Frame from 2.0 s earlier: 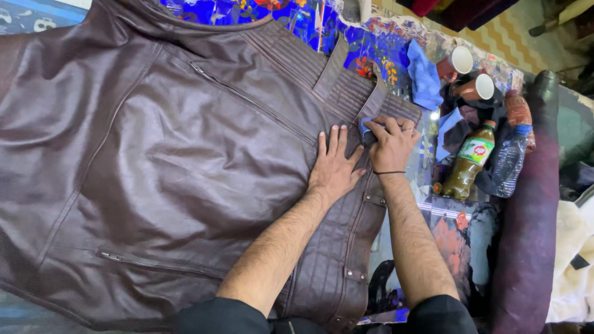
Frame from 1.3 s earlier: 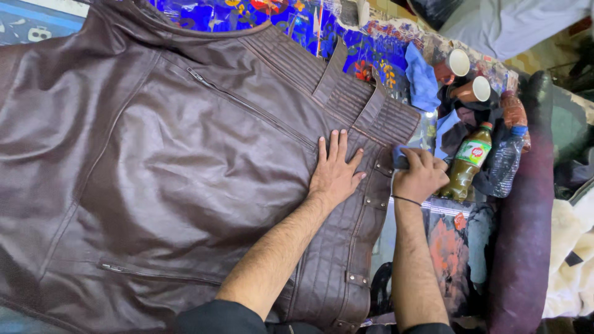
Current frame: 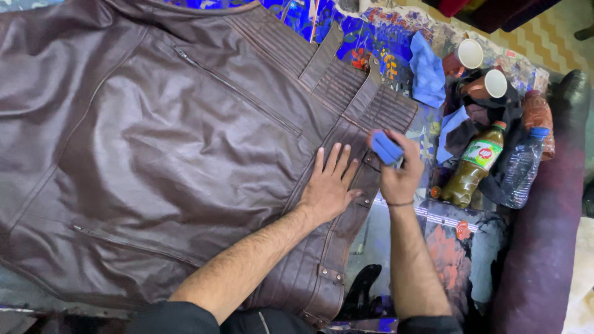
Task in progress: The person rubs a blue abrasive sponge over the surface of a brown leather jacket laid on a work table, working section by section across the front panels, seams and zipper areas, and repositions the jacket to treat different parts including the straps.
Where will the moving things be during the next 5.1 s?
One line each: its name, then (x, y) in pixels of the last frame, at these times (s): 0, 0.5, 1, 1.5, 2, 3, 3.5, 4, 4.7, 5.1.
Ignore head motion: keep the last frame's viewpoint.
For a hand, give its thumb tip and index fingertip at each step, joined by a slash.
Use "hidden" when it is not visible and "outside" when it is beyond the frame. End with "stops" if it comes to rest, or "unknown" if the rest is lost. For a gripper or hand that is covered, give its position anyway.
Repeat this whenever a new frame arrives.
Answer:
blue abrasive sponge: (386, 148) (352, 122) (353, 123) (328, 148) (321, 160) (295, 196) (290, 211) (283, 227) (263, 286) (262, 288)
left hand: (361, 194)/(355, 159) (344, 183)/(335, 151) (346, 186)/(338, 154) (329, 209)/(323, 174) (323, 225)/(315, 188) (270, 192)/(282, 156) (270, 198)/(280, 167) (249, 256)/(251, 222) (243, 281)/(267, 236) (238, 294)/(254, 263)
right hand: (384, 153)/(391, 136) (353, 134)/(338, 126) (356, 132)/(343, 125) (337, 158)/(321, 150) (332, 172)/(312, 160) (307, 208)/(289, 201) (298, 228)/(280, 218) (284, 253)/(265, 244) (277, 301)/(257, 292) (271, 308)/(250, 299)

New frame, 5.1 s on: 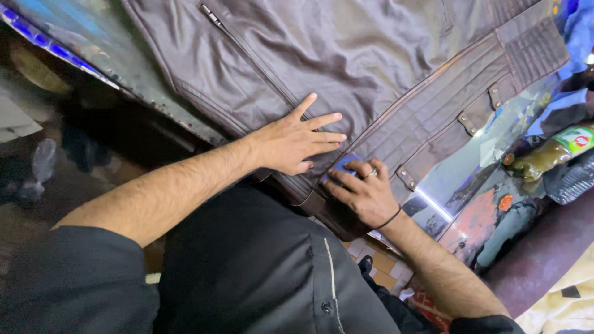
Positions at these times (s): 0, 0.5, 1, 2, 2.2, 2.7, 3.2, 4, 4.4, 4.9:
blue abrasive sponge: (345, 168) (345, 169) (345, 230) (359, 249) (351, 242) (361, 218) (400, 182) (340, 162) (389, 136) (422, 103)
left hand: (305, 169)/(333, 147) (302, 169)/(340, 144) (300, 191)/(336, 153) (296, 197)/(333, 159) (297, 196)/(328, 163) (315, 138)/(344, 108) (308, 141)/(337, 110) (301, 142)/(329, 113) stops
right hand: (347, 189)/(330, 173) (341, 191)/(327, 175) (349, 247)/(350, 219) (342, 254)/(351, 232) (345, 256)/(357, 236) (342, 221)/(364, 211) (378, 188)/(398, 178) (352, 178)/(358, 155) (391, 158)/(400, 138) (433, 127)/(450, 105)

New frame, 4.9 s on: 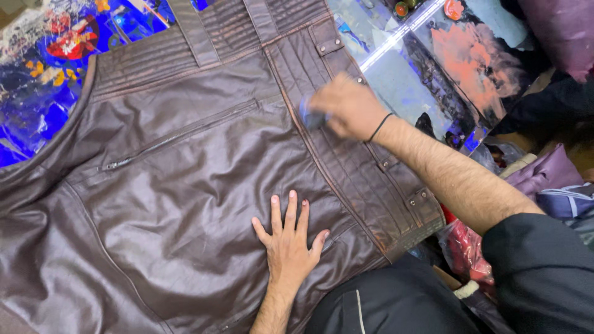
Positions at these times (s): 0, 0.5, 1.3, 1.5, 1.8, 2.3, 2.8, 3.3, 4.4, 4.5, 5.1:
brown leather jacket: (209, 223) (209, 223) (209, 223) (209, 223) (209, 223) (209, 223) (209, 223) (209, 223) (228, 198) (238, 208) (265, 212)
blue abrasive sponge: (312, 113) (352, 92) (311, 104) (301, 106) (328, 62) (308, 22) (312, 30) (376, 196) (399, 167) (395, 137) (401, 128)
left hand: (326, 234)/(305, 203) (328, 234)/(307, 203) (328, 235)/(307, 205) (328, 235)/(307, 204) (329, 235)/(307, 203) (327, 234)/(305, 202) (324, 230)/(302, 198) (322, 226)/(299, 195) (366, 201)/(346, 179) (386, 191)/(367, 171) (223, 315)/outside
right hand: (338, 103)/(320, 88) (354, 111)/(342, 91) unknown

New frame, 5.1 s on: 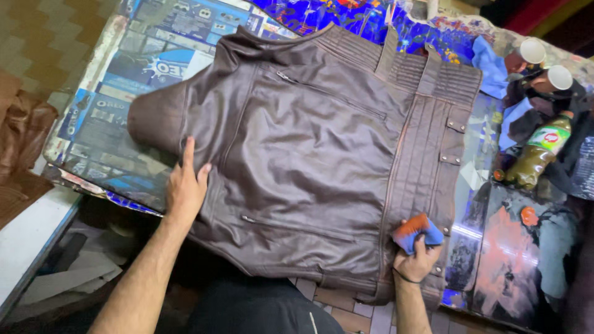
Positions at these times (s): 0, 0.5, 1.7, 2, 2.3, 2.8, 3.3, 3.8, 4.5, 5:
brown leather jacket: (302, 158) (297, 201) (285, 213) (281, 209) (278, 203) (272, 198) (271, 196) (250, 169) (250, 147) (247, 147)
blue abrasive sponge: (417, 233) (421, 246) (312, 140) (296, 105) (288, 102) (284, 90) (240, 105) (299, 88) (306, 47) (293, 74)
left hand: (208, 168)/(184, 139) (227, 149)/(200, 122) (273, 119)/(291, 92) (262, 121)/(287, 86) (255, 117)/(286, 84) (229, 115)/(262, 87) (226, 112)/(258, 81) (227, 122)/(229, 115) (236, 161)/(238, 159) (248, 183)/(248, 180)
right hand: (424, 232)/(432, 224) (428, 250)/(437, 233) (322, 154)/(318, 130) (297, 119)/(285, 102) (296, 112)/(287, 94) (283, 101)/(275, 82) (258, 114)/(248, 93) (296, 92)/(306, 72) (303, 52)/(307, 32) (293, 80)/(294, 61)

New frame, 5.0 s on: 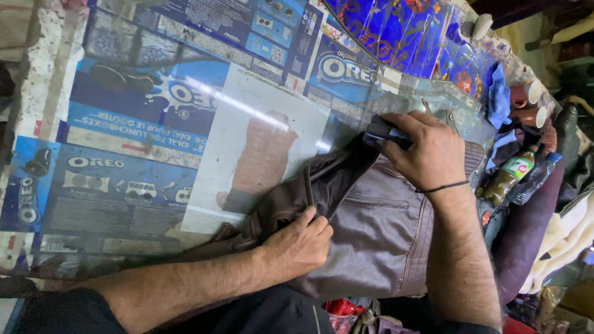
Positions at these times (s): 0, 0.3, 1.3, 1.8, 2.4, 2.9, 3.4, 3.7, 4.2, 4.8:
brown leather jacket: (348, 239) (352, 240) (350, 250) (344, 243) (348, 258) (339, 270) (339, 278) (339, 283) (357, 259) (354, 266)
blue abrasive sponge: (384, 135) (367, 144) (330, 199) (375, 172) (372, 228) (335, 238) (339, 252) (335, 258) (371, 206) (339, 222)
left hand: (317, 249)/(313, 243) (314, 248)/(309, 246) (310, 253)/(311, 243) (292, 225)/(290, 223) (292, 265)/(298, 256) (298, 273)/(293, 268) (301, 275)/(294, 273) (299, 276)/(292, 276) (301, 274)/(295, 276) (272, 241)/(262, 236)
right hand: (385, 145)/(386, 118) (379, 144)/(368, 125) (333, 207)/(326, 187) (376, 172)/(388, 150) (380, 228)/(386, 216) (338, 243)/(340, 221) (336, 256)/(341, 235) (332, 260)/(337, 239) (373, 216)/(382, 197) (338, 230)/(355, 215)

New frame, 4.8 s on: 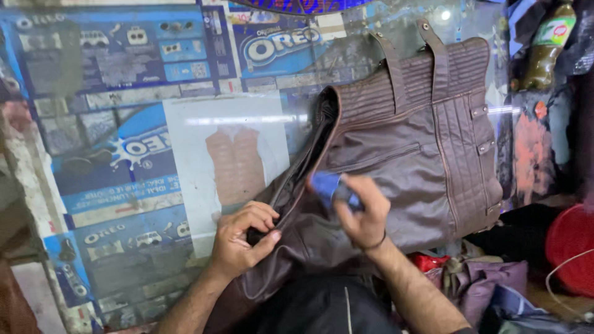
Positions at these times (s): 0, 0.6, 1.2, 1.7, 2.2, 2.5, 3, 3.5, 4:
brown leather jacket: (357, 227) (358, 223) (359, 220) (347, 217) (329, 222) stops
blue abrasive sponge: (332, 190) (379, 146) (376, 175) (337, 166) (267, 151) (274, 181) (274, 174) (299, 174) (375, 163)
left hand: (277, 233)/(264, 232) (237, 159)/(228, 148) (325, 120)/(314, 118) (267, 152)/(264, 134) (256, 196)/(249, 177) (257, 192)/(250, 178) (243, 180)/(228, 150) (252, 204)/(227, 160) (292, 191)/(292, 179)
right hand: (337, 197)/(344, 177) (384, 145)/(397, 135) (376, 177)/(387, 167) (336, 171)/(344, 151) (286, 151)/(259, 141) (297, 184)/(271, 181) (296, 176)/(273, 165) (318, 180)/(297, 172) (376, 168)/(379, 154)

